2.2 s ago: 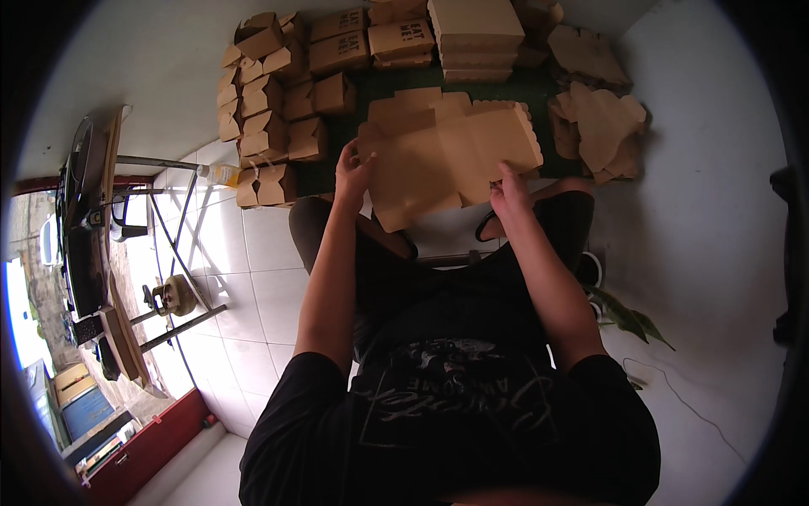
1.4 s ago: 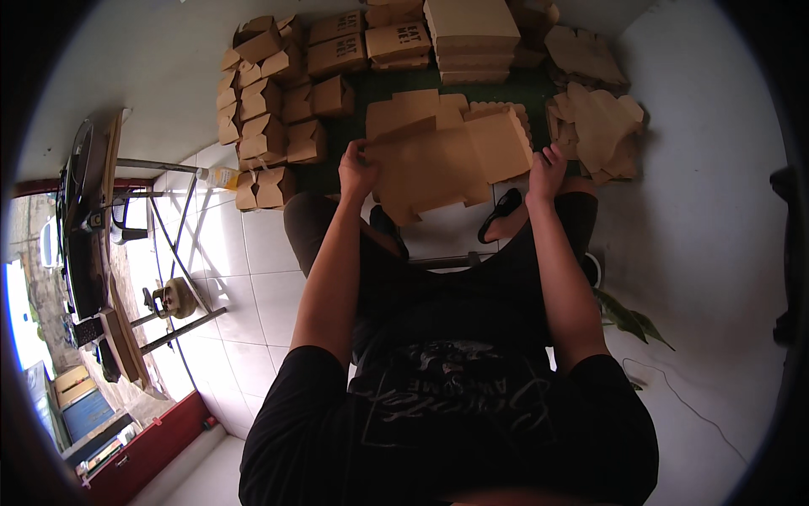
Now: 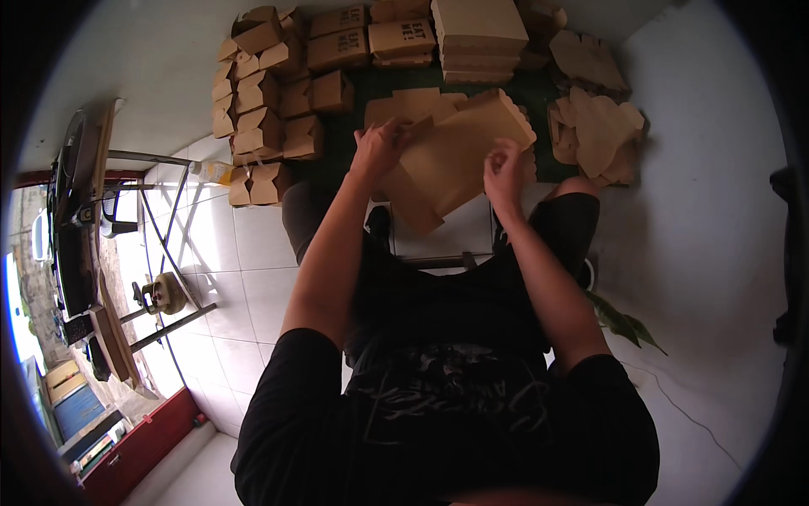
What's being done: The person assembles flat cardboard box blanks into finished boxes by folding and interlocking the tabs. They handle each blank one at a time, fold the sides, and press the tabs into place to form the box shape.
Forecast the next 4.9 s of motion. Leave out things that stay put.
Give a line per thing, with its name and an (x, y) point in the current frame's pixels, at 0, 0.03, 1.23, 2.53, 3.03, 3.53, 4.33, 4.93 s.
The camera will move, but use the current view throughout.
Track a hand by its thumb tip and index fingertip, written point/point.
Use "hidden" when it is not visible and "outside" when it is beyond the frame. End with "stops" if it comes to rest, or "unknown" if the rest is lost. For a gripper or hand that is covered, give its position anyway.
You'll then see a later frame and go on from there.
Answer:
brown cardboard box blank with scalloped edge: (449, 154) (449, 155) (449, 175) (449, 178) stops
left hand: (406, 136)/(405, 123) (406, 136)/(406, 124) (422, 129)/(426, 115) (428, 136)/(433, 118) (429, 135)/(431, 120) (427, 125)/(425, 121) stops
right hand: (490, 156)/(502, 142) (484, 154)/(493, 140) (445, 129)/(441, 123) (447, 131)/(434, 122) (445, 135)/(433, 123) (439, 129)/(437, 118) (442, 130)/(432, 121) (450, 146)/(451, 148)

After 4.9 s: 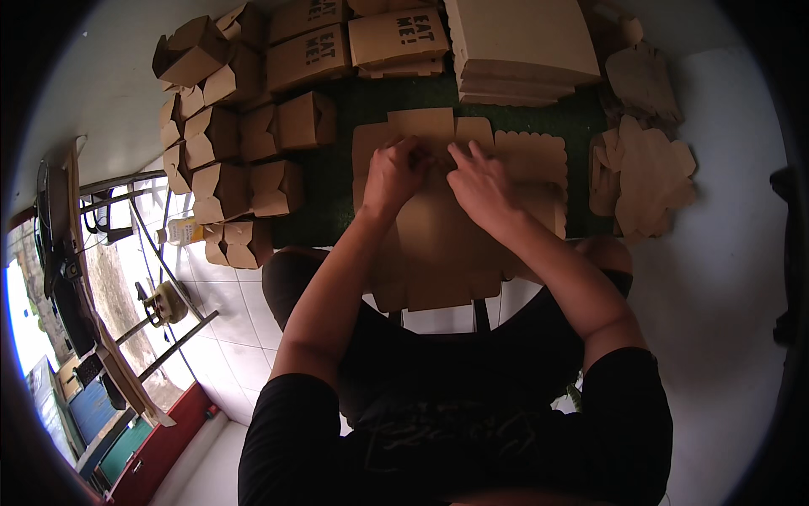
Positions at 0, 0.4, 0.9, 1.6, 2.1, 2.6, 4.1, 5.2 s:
brown cardboard box blank with scalloped edge: (459, 231) (459, 232) (459, 231) (456, 231) (456, 214) (461, 217) stops
left hand: (428, 159)/(425, 149) (427, 160)/(427, 152) (425, 160)/(426, 152) (393, 161)/(390, 148) (405, 156)/(407, 142) (418, 164)/(422, 136) (415, 148)/(411, 136) (413, 148)/(410, 134)
right hand: (463, 183)/(464, 184) (457, 184)/(462, 186) (458, 184)/(463, 186) (430, 171)/(434, 151) (442, 151)/(444, 138) (440, 151)/(436, 138) (451, 165)/(435, 158) (454, 166)/(436, 156)

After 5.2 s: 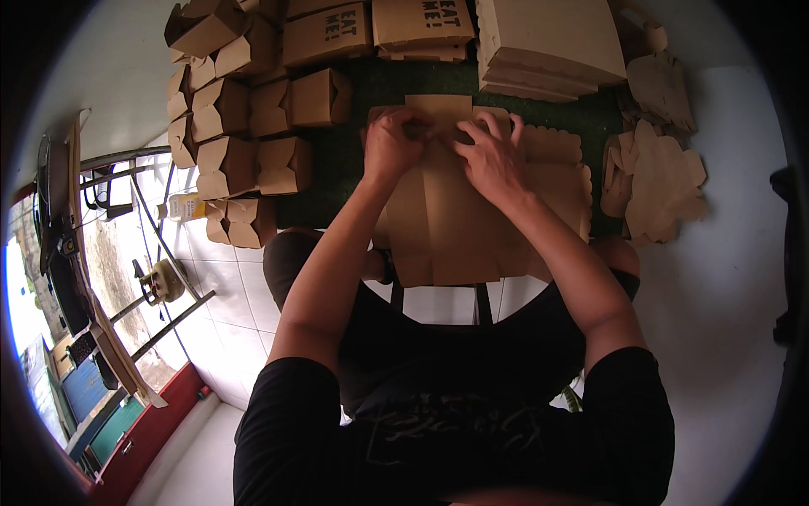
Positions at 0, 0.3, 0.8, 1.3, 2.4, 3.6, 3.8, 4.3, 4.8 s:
brown cardboard box blank with scalloped edge: (475, 206) (475, 207) (476, 206) (477, 206) (468, 182) (468, 184) (468, 181) (468, 185) (471, 197)
left hand: (428, 134)/(425, 120) (428, 134)/(425, 120) (429, 137)/(426, 119) (431, 145)/(429, 120) (411, 126)/(416, 114) (419, 131)/(424, 107) (422, 133)/(425, 105) (420, 133)/(429, 111) (435, 164)/(440, 137)
right hand: (468, 155)/(451, 144) (466, 158)/(444, 141) (467, 141)/(453, 125) (472, 140)/(473, 126) (497, 138)/(481, 108) (503, 173)/(486, 151) (498, 172)/(486, 156) (496, 133)/(504, 137) (480, 131)/(480, 129)

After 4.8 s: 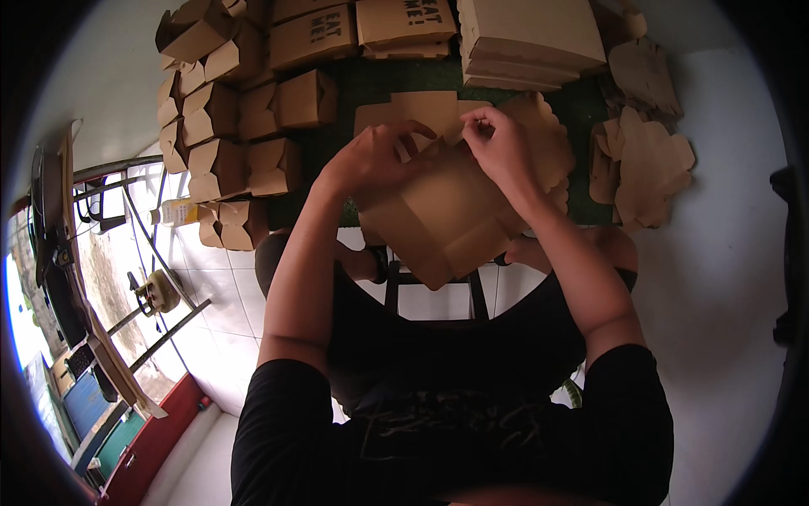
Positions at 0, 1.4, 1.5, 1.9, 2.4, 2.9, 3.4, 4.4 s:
brown cardboard box blank with scalloped edge: (460, 190) (454, 216) (450, 221) (448, 220) (450, 216) (454, 205) (467, 194) (489, 206)
left hand: (422, 159)/(427, 132) (404, 184)/(426, 170) (397, 182)/(422, 173) (396, 183)/(419, 175) (404, 176)/(414, 163) (416, 165)/(425, 142) (427, 157)/(433, 135) (455, 173)/(456, 146)
right hand: (466, 125)/(466, 123) (534, 109)/(535, 108) (531, 107)/(531, 106) (528, 84)/(524, 86) (531, 86)/(531, 86) (480, 128)/(481, 146) (468, 139)/(470, 140) (479, 170)/(478, 165)

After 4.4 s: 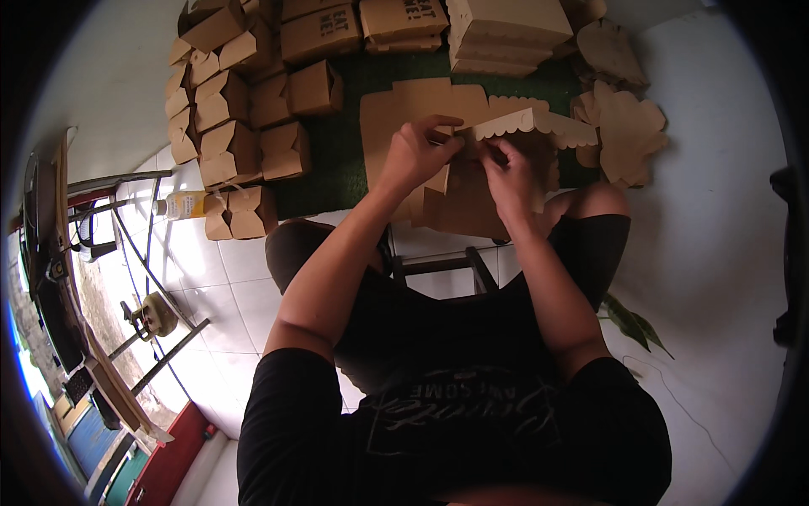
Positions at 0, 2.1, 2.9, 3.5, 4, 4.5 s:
left hand: (458, 145)/(455, 124) (468, 150)/(457, 139) (466, 150)/(457, 143) (468, 153)/(459, 145) stops

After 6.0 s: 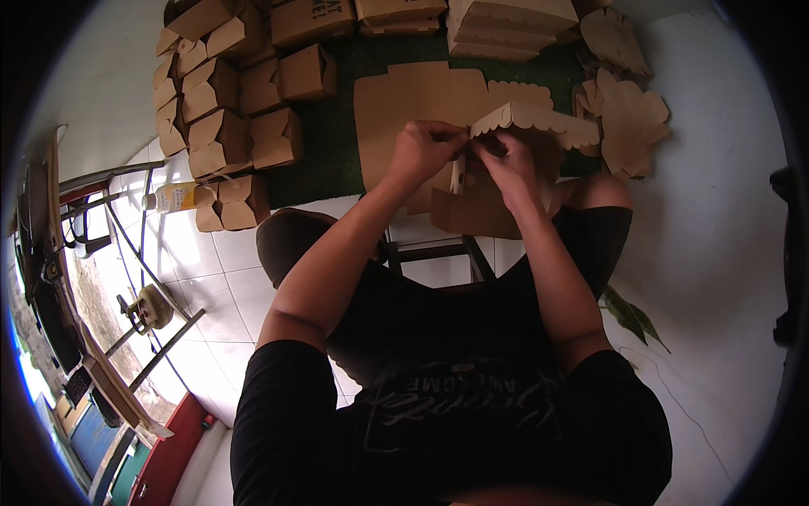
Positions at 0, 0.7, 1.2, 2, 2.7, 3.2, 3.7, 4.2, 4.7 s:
brown cardboard box blank with scalloped edge: (496, 172) (492, 172) (492, 173) (486, 169) (471, 161) (469, 152) (471, 157) (468, 158) (470, 135)
left hand: (463, 139)/(460, 135) (464, 150)/(460, 134) (467, 143)/(461, 131) (460, 137)/(442, 132) (439, 131)/(429, 117) (432, 131)/(424, 115) (436, 129)/(425, 114) (440, 124)/(432, 110) (425, 111)/(415, 107)
right hand: (473, 141)/(474, 136) (472, 137)/(472, 130) (477, 149)/(476, 137) (457, 142)/(458, 133) (443, 141)/(445, 131) (448, 143)/(444, 127) (449, 148)/(448, 129) (448, 148)/(446, 130) (445, 155)/(449, 143)

